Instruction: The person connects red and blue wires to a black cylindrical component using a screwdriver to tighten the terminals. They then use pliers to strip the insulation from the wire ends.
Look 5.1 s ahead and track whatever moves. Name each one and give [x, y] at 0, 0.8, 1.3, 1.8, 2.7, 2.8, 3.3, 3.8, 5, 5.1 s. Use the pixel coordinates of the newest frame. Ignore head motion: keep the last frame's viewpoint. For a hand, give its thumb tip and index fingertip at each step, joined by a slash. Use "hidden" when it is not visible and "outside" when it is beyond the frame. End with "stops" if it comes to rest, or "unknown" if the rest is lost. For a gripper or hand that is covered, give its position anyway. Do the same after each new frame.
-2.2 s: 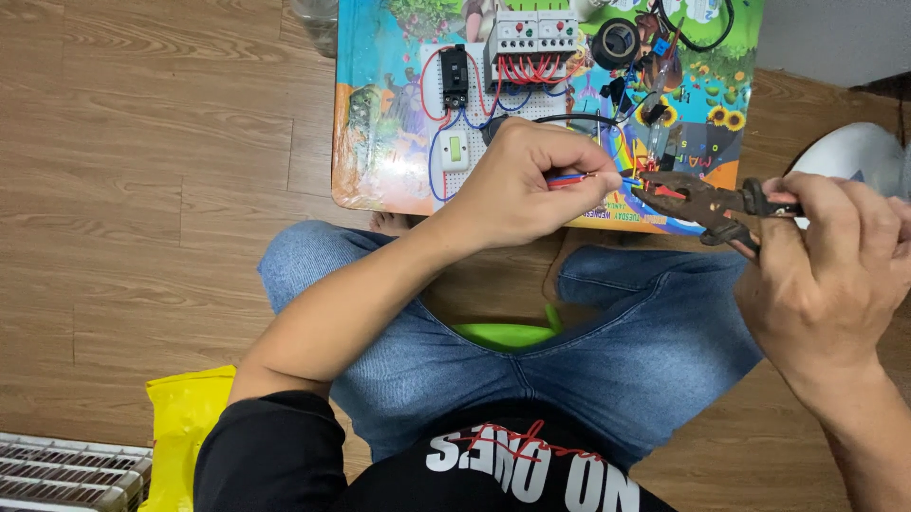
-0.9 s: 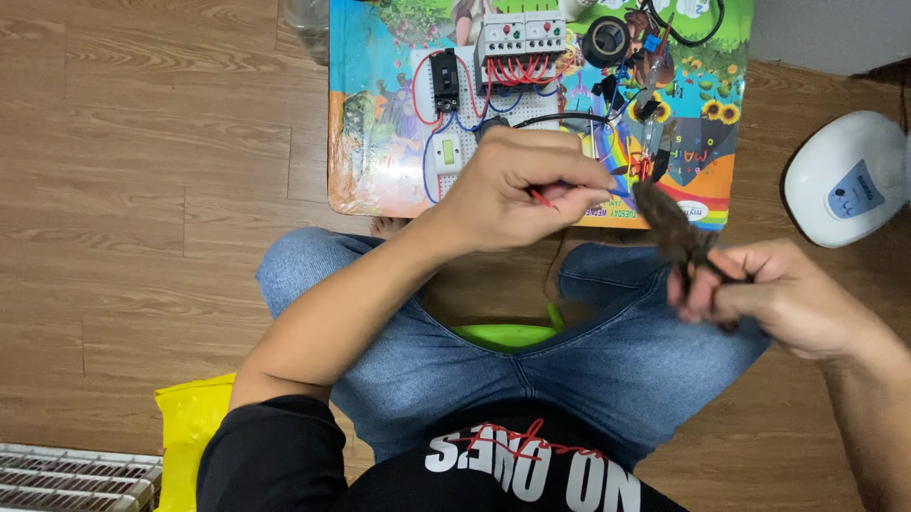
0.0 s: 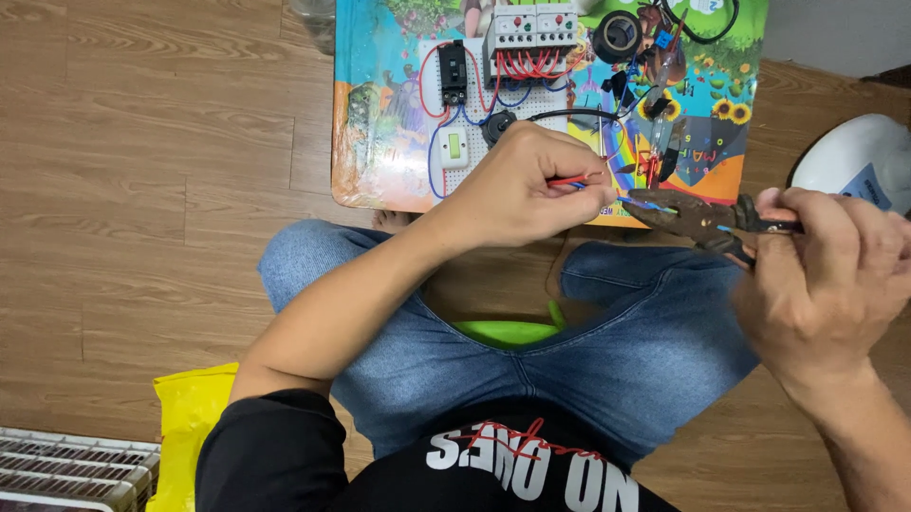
rusty pliers: [716, 225] [720, 235] [721, 235] [724, 238] [728, 232] [727, 233] [719, 238] [717, 238] [732, 234] [731, 236]
black cylindrical component with red and blue wires: [561, 183] [560, 186] [562, 191] [565, 202] [563, 197] [562, 195] [564, 196] [565, 198] [561, 204] [558, 204]
left hand: [610, 189]/[577, 214] [594, 203]/[593, 222] [617, 203]/[624, 199] [624, 209]/[628, 213] [625, 201]/[604, 214] [626, 200]/[601, 215] [625, 200]/[598, 217] [627, 206]/[617, 214] [622, 205]/[605, 218] [621, 205]/[603, 218]
right hand: [789, 212]/[766, 223] [786, 224]/[783, 254] [742, 245]/[751, 251] [746, 245]/[754, 255] [759, 238]/[770, 245] [787, 233]/[778, 237] [763, 237]/[768, 253] [742, 244]/[769, 258] [775, 233]/[777, 227] [794, 231]/[780, 227]

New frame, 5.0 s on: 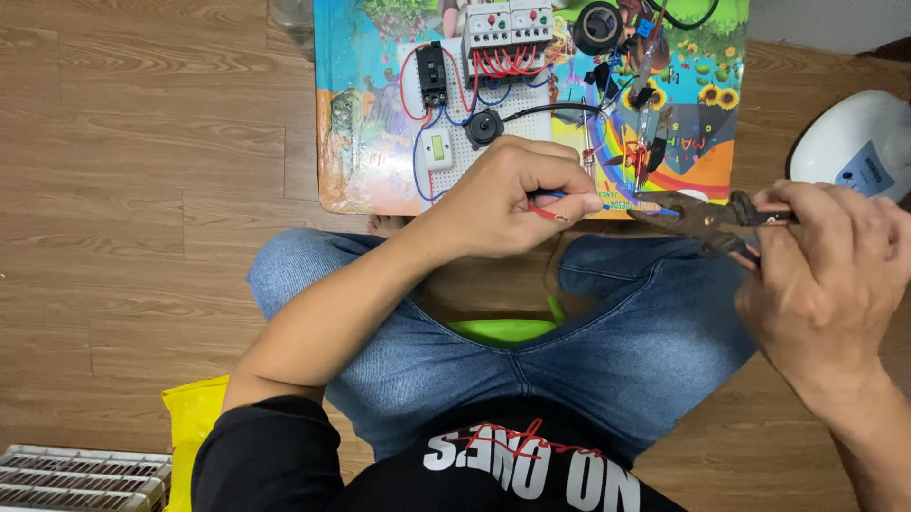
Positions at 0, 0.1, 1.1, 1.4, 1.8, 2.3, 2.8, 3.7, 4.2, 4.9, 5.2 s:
rusty pliers: [717, 225] [717, 226] [697, 243] [722, 244] [664, 230] [675, 222] [723, 208] [738, 99] [649, 181] [637, 207] [654, 198]
black cylindrical component with red and blue wires: [538, 203] [536, 203] [543, 208] [536, 209] [546, 188] [541, 196] [543, 238] [543, 193] [547, 171] stops
left hand: [598, 203]/[583, 216] [597, 202]/[581, 216] [600, 207]/[610, 211] [586, 193]/[596, 200] [611, 178]/[611, 184] [609, 178]/[609, 188] [615, 209]/[591, 220] [587, 151]/[603, 158] [591, 147]/[598, 135] [589, 156]/[592, 154] [586, 153]/[576, 162]
right hand: [760, 222]/[762, 215] [779, 218]/[766, 215] [724, 257]/[711, 266] [749, 278]/[721, 286] [638, 297]/[621, 266] [688, 258]/[684, 273] [696, 254]/[688, 259] [713, 141]/[734, 162] [620, 235]/[613, 227] [629, 238]/[613, 249] [632, 251]/[622, 251]

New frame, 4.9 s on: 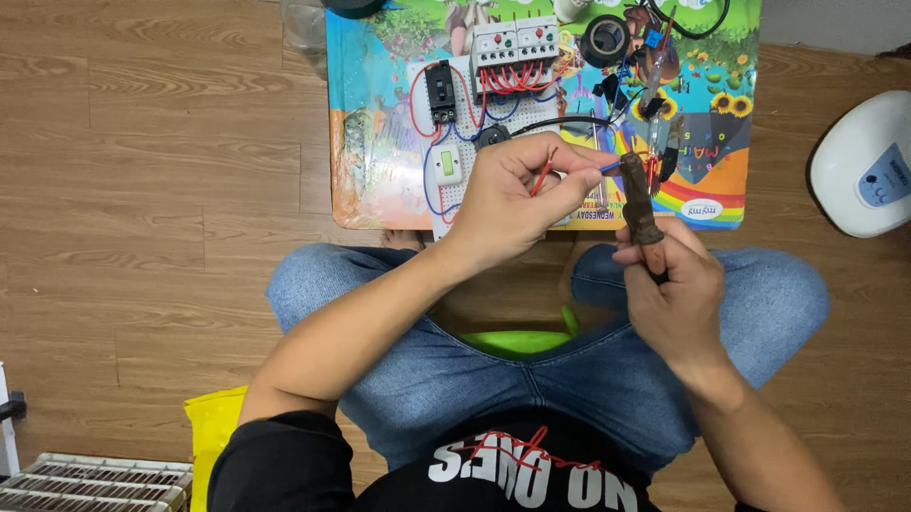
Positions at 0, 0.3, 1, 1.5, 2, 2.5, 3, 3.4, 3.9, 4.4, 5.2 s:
rusty pliers: [642, 222] [660, 212] [633, 210] [631, 209] [630, 210] [630, 203] [626, 199] [634, 185] [638, 194] [639, 219] [638, 223]
left hand: [590, 174]/[593, 171] [586, 173]/[576, 181] [606, 189]/[612, 188] [597, 188]/[601, 193] [599, 187]/[598, 196] [595, 178]/[599, 188] [601, 169]/[600, 180] [595, 165]/[593, 173] [597, 169]/[596, 175] [607, 178]/[608, 179] [603, 180]/[595, 191]
right hand: [636, 253]/[619, 264] [639, 265]/[628, 266] [606, 275]/[594, 234] [606, 268]/[599, 258] [610, 260]/[598, 265] [622, 229]/[609, 242] [595, 255]/[613, 272] [653, 210]/[649, 241] [605, 250]/[597, 235] [620, 278]/[608, 268] [627, 285]/[634, 285]

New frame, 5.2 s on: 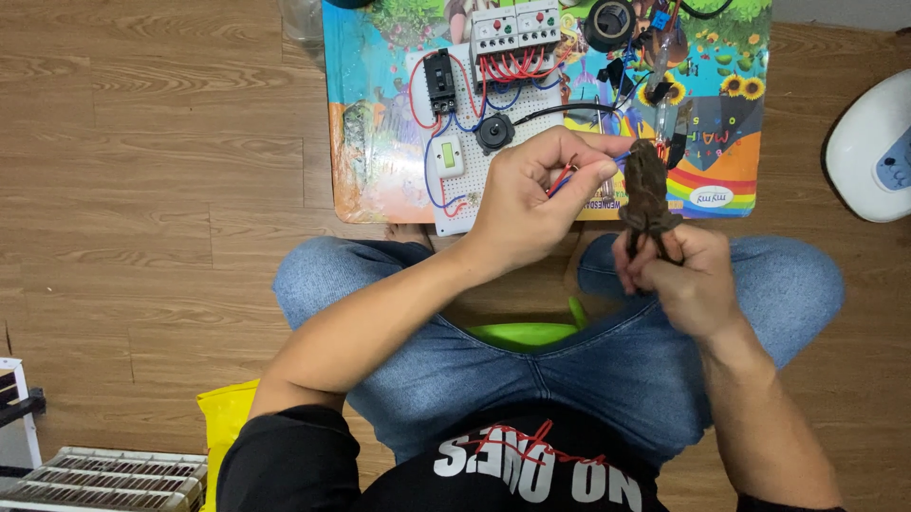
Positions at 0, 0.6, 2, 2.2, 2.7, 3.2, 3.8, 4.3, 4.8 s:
rusty pliers: [645, 210] [643, 211] [674, 193] [674, 193] [671, 202] [751, 167] [686, 211] [713, 215] [774, 100]
black cylindrical component with red and blue wires: [555, 185] [558, 183] [547, 201] [547, 202] [549, 201] [568, 201] [552, 265] [575, 236] [550, 229]
left hand: [607, 167]/[599, 178] [609, 163]/[597, 180] [598, 153]/[585, 176] [601, 155]/[592, 173] [609, 157]/[610, 167] [602, 184]/[629, 183] [627, 223]/[607, 272] [622, 201]/[609, 226] [602, 174]/[588, 198]
right hand: [634, 274]/[642, 275] [628, 281]/[642, 276] [695, 211]/[686, 223] [695, 213]/[696, 239] [664, 251]/[661, 244] [722, 222]/[759, 240] [721, 233]/[702, 234] [734, 236]/[713, 243] [755, 136]/[781, 148]

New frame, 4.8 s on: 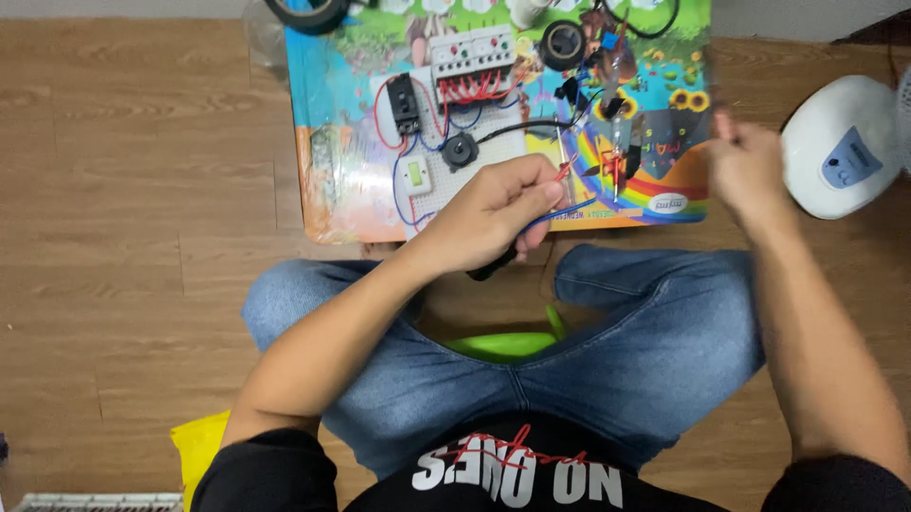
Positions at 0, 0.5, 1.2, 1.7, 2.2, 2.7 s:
rusty pliers: [719, 114] [684, 111] [674, 109] [660, 92] stops
black cylindrical component with red and blue wires: [512, 243] [500, 229] [486, 239] [481, 233] [478, 227] [483, 171]
left hand: [557, 190]/[547, 212] [548, 183]/[543, 186] [543, 185]/[535, 186] [535, 167]/[530, 190] [540, 166]/[529, 189] [535, 155]/[527, 166]
right hand: [705, 147]/[728, 157] [682, 119]/[678, 131] [664, 143]/[679, 143] [648, 99]/[653, 97] [566, 171]/[569, 178] [601, 124]/[598, 128]

